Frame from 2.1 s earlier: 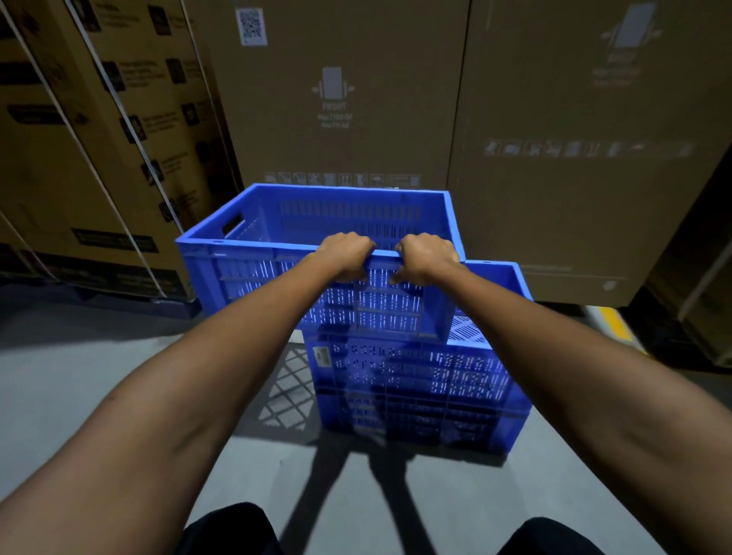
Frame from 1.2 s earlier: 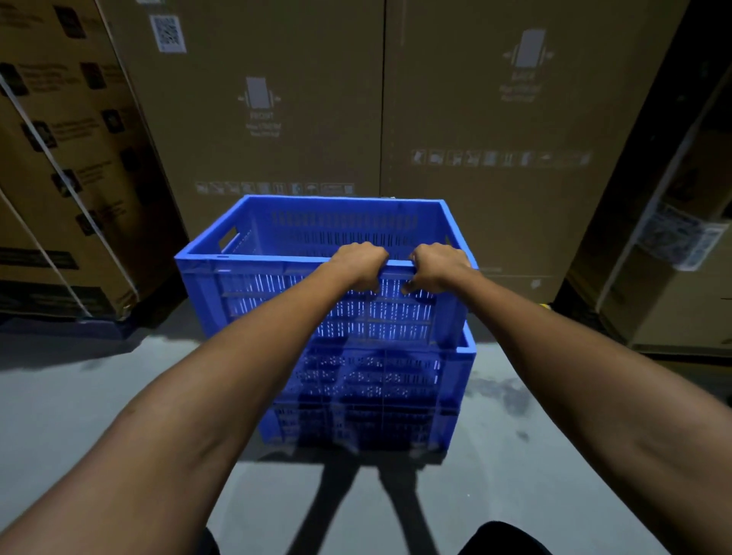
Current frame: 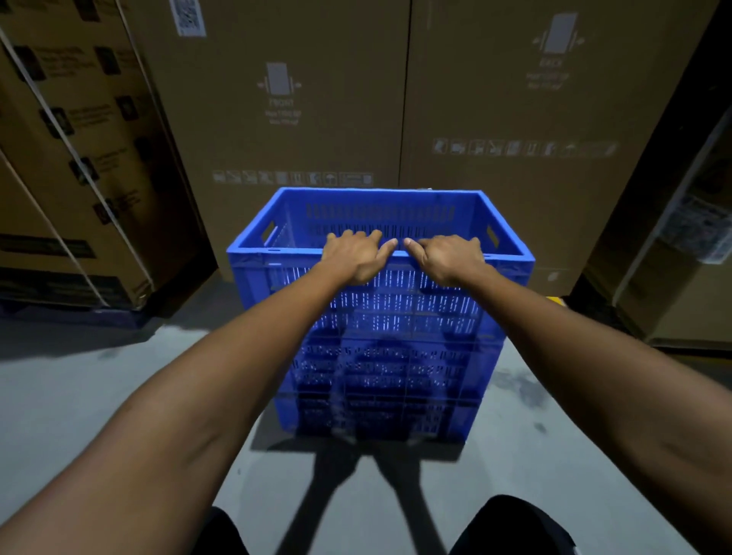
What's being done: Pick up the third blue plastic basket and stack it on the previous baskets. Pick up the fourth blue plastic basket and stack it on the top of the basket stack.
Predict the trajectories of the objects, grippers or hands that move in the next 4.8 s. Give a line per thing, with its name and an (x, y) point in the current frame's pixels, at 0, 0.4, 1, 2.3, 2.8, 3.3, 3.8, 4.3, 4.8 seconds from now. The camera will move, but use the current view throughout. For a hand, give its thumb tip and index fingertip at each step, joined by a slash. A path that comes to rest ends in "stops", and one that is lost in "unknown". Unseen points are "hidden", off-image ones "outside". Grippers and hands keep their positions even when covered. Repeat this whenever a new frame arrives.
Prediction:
left hand: (394, 241)/(373, 246) (375, 219)/(357, 227) outside unknown
right hand: (405, 240)/(417, 252) (385, 238)/(403, 227) outside unknown

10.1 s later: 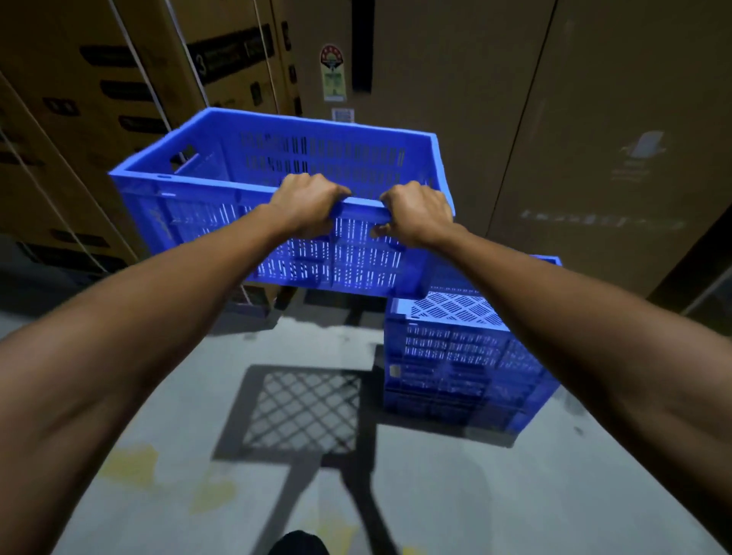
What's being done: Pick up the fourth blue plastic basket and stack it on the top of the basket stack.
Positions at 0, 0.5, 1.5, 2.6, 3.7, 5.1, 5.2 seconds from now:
blue plastic basket: (292, 200) (317, 261) (348, 264) (431, 272) (490, 276) (496, 247) (496, 247)
left hand: (329, 220)/(348, 197) (342, 266)/(358, 251) (371, 260)/(388, 249) (467, 268)/(473, 257) (539, 280)/(546, 263) (500, 258)/(482, 225) (497, 259)/(478, 239)
right hand: (371, 235)/(392, 219) (374, 283)/(386, 264) (402, 276)/(415, 259) (490, 284)/(515, 269) (555, 279)/(584, 276) (521, 262)/(535, 281) (518, 258)/(532, 277)

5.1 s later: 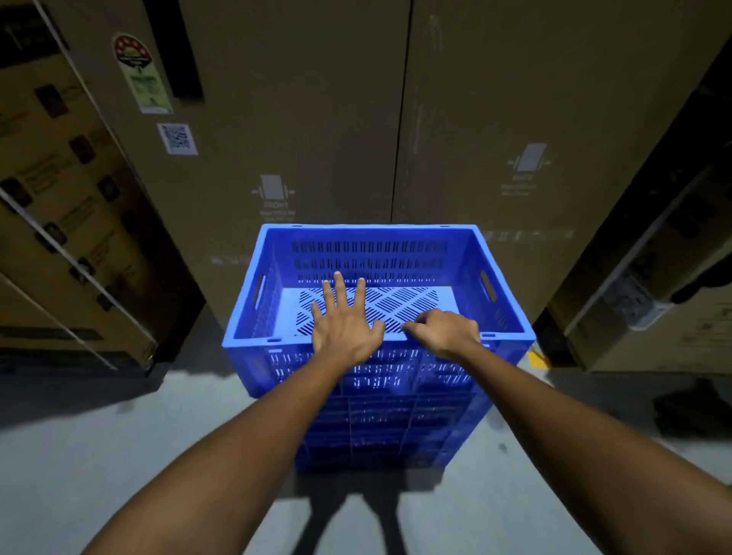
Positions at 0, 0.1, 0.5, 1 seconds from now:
left hand: (381, 319)/(358, 277) (378, 320)/(358, 291) (373, 319)/(353, 338) (298, 317)/(283, 320)
right hand: (405, 322)/(425, 339) (401, 318)/(421, 335) (405, 319)/(429, 335) (320, 321)/(336, 332)

